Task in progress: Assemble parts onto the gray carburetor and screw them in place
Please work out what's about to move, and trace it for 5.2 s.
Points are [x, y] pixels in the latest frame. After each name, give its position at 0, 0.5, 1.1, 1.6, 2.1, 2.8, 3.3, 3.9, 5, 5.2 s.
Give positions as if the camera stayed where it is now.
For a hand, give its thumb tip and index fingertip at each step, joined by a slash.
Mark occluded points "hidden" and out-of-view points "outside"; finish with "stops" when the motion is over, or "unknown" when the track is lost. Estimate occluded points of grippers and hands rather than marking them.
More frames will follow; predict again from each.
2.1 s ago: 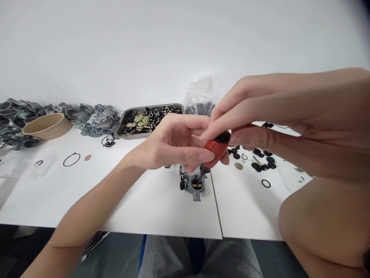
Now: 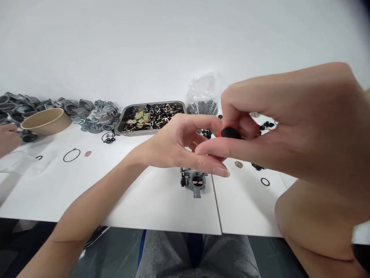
red-handled screwdriver: [225, 141] [213, 148] [223, 144] [219, 152] [219, 156] [218, 154] [222, 148] [224, 141] [218, 139] [214, 148]
left hand: [227, 176]/[235, 151] [213, 159]/[222, 150] [227, 181]/[230, 152] [218, 175]/[232, 151] [219, 165]/[223, 153] [225, 177]/[234, 162] [224, 164]/[235, 142] [230, 175]/[237, 146] [229, 166]/[239, 135] [223, 156]/[235, 140]
right hand: [197, 134]/[250, 143] [235, 138]/[204, 141] [189, 141]/[260, 149] [218, 140]/[244, 145] [231, 150]/[213, 150] [233, 142]/[227, 150] [229, 136]/[221, 144] [204, 140]/[229, 144] [201, 138]/[244, 137] [222, 142]/[215, 137]

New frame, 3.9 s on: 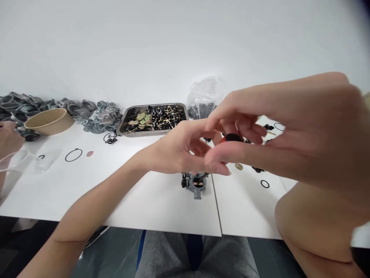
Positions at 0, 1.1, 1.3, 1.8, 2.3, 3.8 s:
red-handled screwdriver: [227, 144] [221, 141] [217, 150] [211, 147] [223, 160] [155, 106]
left hand: [231, 176]/[239, 148] [231, 167]/[240, 138] [225, 158]/[236, 143] [231, 172]/[240, 137] [246, 198]/[240, 154] [137, 93]/[143, 80]
right hand: [208, 142]/[231, 146] [205, 141]/[245, 140] [224, 145]/[218, 140] [214, 134]/[227, 124] [206, 186]/[216, 160] [180, 187]/[202, 164]

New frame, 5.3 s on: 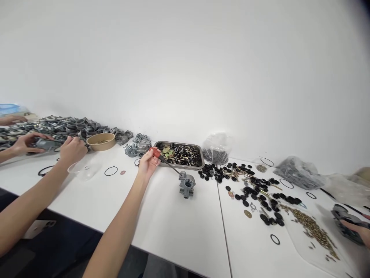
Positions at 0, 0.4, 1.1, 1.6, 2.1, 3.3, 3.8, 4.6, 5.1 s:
red-handled screwdriver: [162, 158] [162, 159] [171, 158] [189, 178] [194, 182] [198, 190] stops
gray carburetor: [186, 185] [186, 185] [189, 187] [212, 222] stops
thin brass shaft: hidden hidden hidden hidden [251, 179] [202, 175] [199, 178] stops
black plastic lever cap: hidden hidden hidden hidden hidden hidden [213, 167] [206, 175] [201, 181]
left hand: [154, 149]/[156, 149] [154, 149]/[157, 149] [166, 156]/[166, 155] [186, 177]/[187, 174] [186, 184]/[191, 181] [198, 182]/[199, 174] [197, 175]/[195, 174] [196, 172]/[192, 170] [198, 175]/[195, 174]

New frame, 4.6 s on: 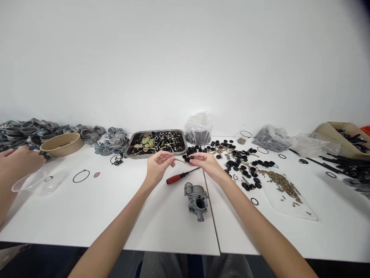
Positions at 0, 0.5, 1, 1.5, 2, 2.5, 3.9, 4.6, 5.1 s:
gray carburetor: [197, 200] [197, 200] [197, 200] [197, 198] [195, 202] [193, 202] [191, 205] stops
thin brass shaft: [179, 161] [178, 163] [180, 167] [164, 175] [180, 201] [184, 204] [193, 209] stops
black plastic lever cap: [188, 158] [184, 165] [183, 166] [170, 170] [173, 194] [175, 203] [182, 208] stops
left hand: [176, 157]/[172, 156] [178, 161]/[175, 160] [185, 169]/[187, 162] [172, 174]/[171, 172] [178, 196]/[175, 196] [181, 203]/[179, 206] [180, 208]/[182, 208] [173, 212]/[177, 205] [178, 184]/[177, 172]
right hand: [190, 159]/[189, 156] [185, 166]/[184, 164] [186, 164]/[183, 165] [196, 212]/[195, 174] [194, 228]/[192, 183] [189, 225]/[189, 183] [188, 228]/[187, 185] [194, 237]/[192, 183] [231, 185]/[226, 187]

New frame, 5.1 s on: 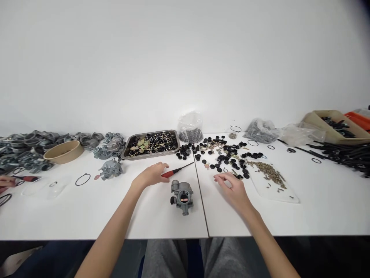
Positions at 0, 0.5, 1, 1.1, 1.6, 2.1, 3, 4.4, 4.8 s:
red-handled screwdriver: [175, 171] [176, 161] [204, 152] [217, 152] [243, 156] [240, 157] [206, 147] [165, 158] [164, 158]
left hand: [170, 179]/[170, 169] [172, 156]/[171, 158] [201, 147]/[202, 149] [215, 147]/[215, 148] [247, 155]/[246, 155] [245, 156]/[242, 156] [204, 141]/[203, 141] [159, 152]/[162, 153] [159, 153]/[161, 153]
right hand: [217, 176]/[214, 178] [216, 178]/[212, 180] [219, 178]/[221, 190] [219, 177]/[221, 190] [215, 182]/[223, 191] [215, 182]/[222, 192] [226, 178]/[230, 190] [188, 170]/[189, 171] [189, 170]/[188, 171]

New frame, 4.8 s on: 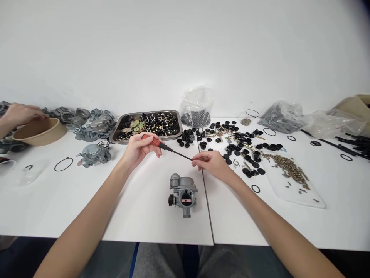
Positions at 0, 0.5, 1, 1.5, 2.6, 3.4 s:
red-handled screwdriver: [162, 146] [163, 146] [166, 145] [159, 142] [179, 152] [181, 160]
left hand: [155, 138]/[158, 138] [155, 139]/[158, 139] [161, 139]/[163, 139] [150, 129]/[155, 133] [194, 135]/[186, 145] [202, 156]/[194, 162]
right hand: [193, 162]/[192, 163] [192, 162]/[192, 163] [194, 162]/[193, 165] [189, 164]/[187, 158] [193, 210]/[174, 183] [193, 209]/[174, 182]

